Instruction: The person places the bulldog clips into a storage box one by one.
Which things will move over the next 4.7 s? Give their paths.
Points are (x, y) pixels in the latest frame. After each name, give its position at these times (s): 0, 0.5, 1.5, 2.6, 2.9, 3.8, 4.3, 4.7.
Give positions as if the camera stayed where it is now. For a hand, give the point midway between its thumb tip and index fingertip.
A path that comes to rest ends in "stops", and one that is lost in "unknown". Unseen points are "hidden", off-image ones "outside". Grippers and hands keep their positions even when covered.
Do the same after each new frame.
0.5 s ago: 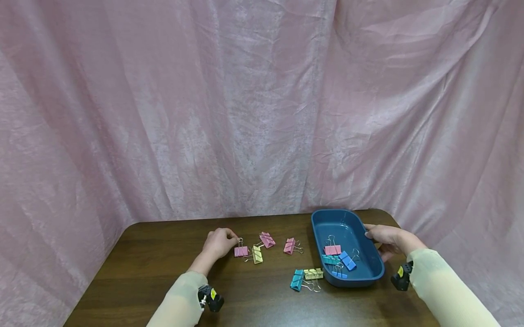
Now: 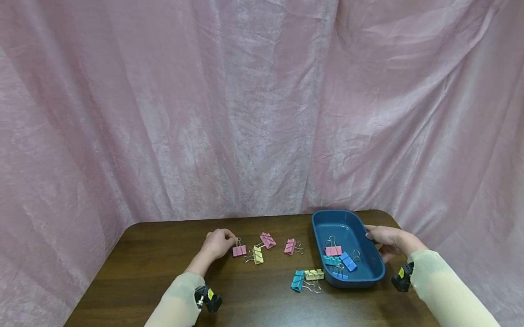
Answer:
pink bulldog clip: (239, 251) (236, 246) (243, 235) (254, 231) (257, 231) (272, 230) (283, 228) (292, 228)
left hand: (233, 239) (231, 235) (238, 225) (248, 220) (252, 219) (268, 219) (278, 218) (287, 216)

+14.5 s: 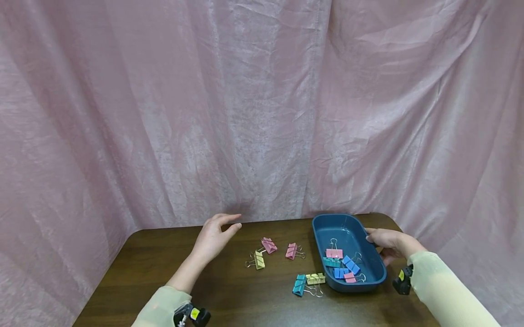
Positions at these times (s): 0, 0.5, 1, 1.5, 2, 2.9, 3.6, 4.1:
left hand: (239, 220) (237, 228) (237, 240) (241, 249) (247, 253) (249, 256) (243, 255) (241, 255)

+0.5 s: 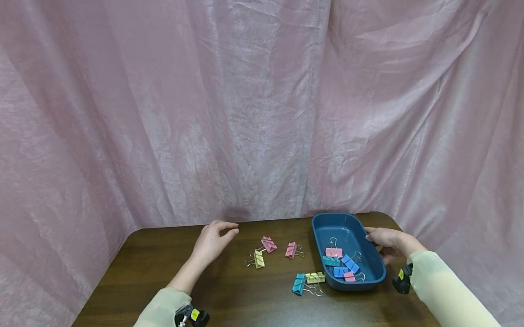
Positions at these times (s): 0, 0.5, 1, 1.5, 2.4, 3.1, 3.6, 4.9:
left hand: (236, 228) (237, 239) (241, 248) (246, 252) (249, 255) (243, 254) (241, 255) (241, 246)

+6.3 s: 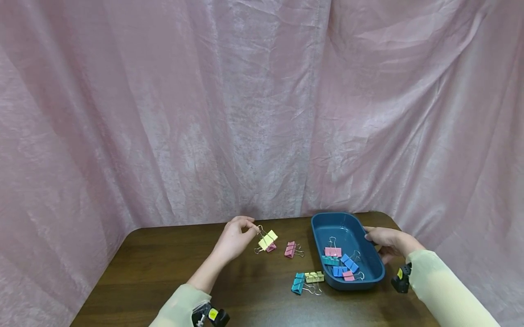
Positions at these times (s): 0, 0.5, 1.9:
yellow bulldog clip: (268, 240) (273, 237) (298, 229)
left hand: (256, 230) (261, 226) (286, 218)

